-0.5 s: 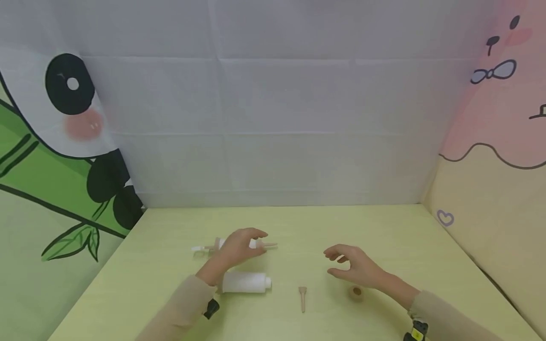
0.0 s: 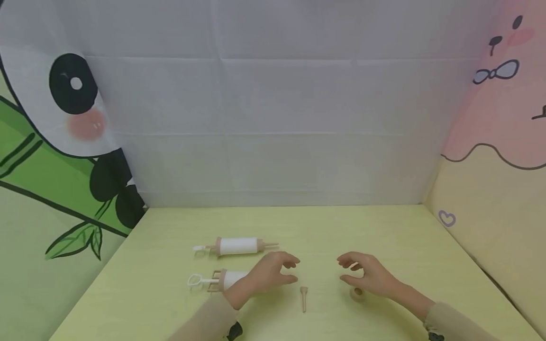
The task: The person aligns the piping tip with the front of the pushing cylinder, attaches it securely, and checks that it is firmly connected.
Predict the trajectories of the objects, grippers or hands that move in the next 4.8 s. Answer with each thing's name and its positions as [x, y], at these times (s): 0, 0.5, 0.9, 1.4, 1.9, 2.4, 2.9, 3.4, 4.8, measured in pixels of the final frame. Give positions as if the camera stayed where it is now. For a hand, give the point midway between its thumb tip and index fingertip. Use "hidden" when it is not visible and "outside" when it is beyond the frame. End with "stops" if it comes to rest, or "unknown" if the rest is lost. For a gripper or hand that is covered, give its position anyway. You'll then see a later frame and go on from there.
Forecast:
long thin beige piping tip: [304, 298] [304, 298] [304, 298] [304, 302] [305, 294] [301, 278] [300, 274] [297, 255] [295, 243]
beige screw-on coupler ring: [357, 294] [357, 294] [357, 294] [357, 294] [358, 292] [357, 291] [344, 278] [322, 256] [302, 245]
left hand: [290, 269] [298, 288] [298, 290] [296, 290] [295, 276] [290, 268] [290, 264] [285, 247] [283, 237]
right hand: [330, 268] [334, 272] [335, 273] [341, 278] [344, 287] [346, 292] [333, 279] [312, 258] [295, 246]

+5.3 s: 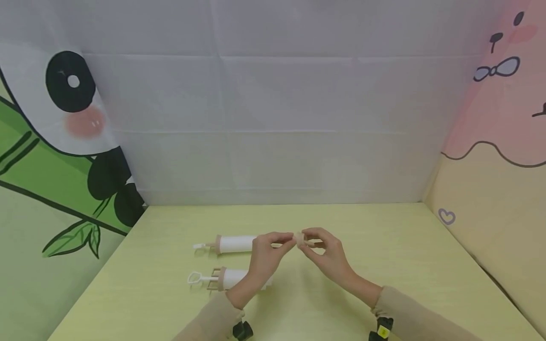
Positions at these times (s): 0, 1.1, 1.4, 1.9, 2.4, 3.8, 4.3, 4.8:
long thin beige piping tip: [305, 241] [306, 242] [306, 242] [308, 244] [309, 247] [322, 246] stops
beige screw-on coupler ring: [299, 240] [299, 238] [299, 238] [299, 241] [300, 243] [311, 244] stops
left hand: [288, 237] [288, 239] [288, 239] [288, 241] [281, 244] [228, 271] stops
right hand: [293, 240] [288, 239] [288, 239] [289, 240] [291, 242] [302, 242] stops

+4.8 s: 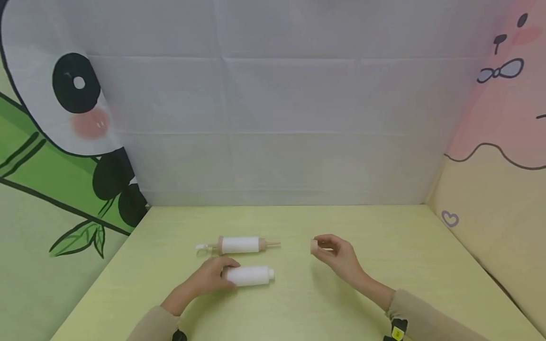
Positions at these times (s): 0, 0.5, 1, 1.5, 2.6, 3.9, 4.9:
white piping cylinder with ring-handled plunger: [243, 277] [249, 269] [260, 263] [267, 261] [270, 254] [273, 250] [273, 250]
long thin beige piping tip: [324, 249] [322, 250] [319, 254] [314, 259] [312, 256] [315, 251] [315, 252]
beige screw-on coupler ring: [314, 246] [313, 249] [309, 254] [304, 259] [301, 255] [304, 251] [305, 252]
left hand: [230, 276] [236, 268] [245, 263] [251, 263] [253, 258] [256, 253] [257, 252]
right hand: [305, 246] [303, 248] [300, 252] [296, 257] [293, 255] [296, 251] [298, 254]

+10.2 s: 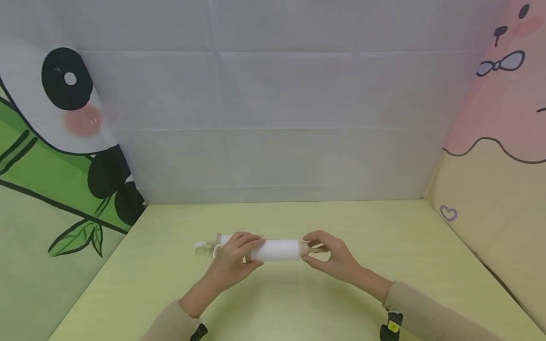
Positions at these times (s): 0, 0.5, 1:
white piping cylinder with ring-handled plunger: [272, 250] [270, 251] [265, 259]
long thin beige piping tip: [315, 250] [313, 253] [309, 263]
beige screw-on coupler ring: [304, 249] [302, 252] [298, 261]
right hand: [297, 250] [297, 256] [293, 264]

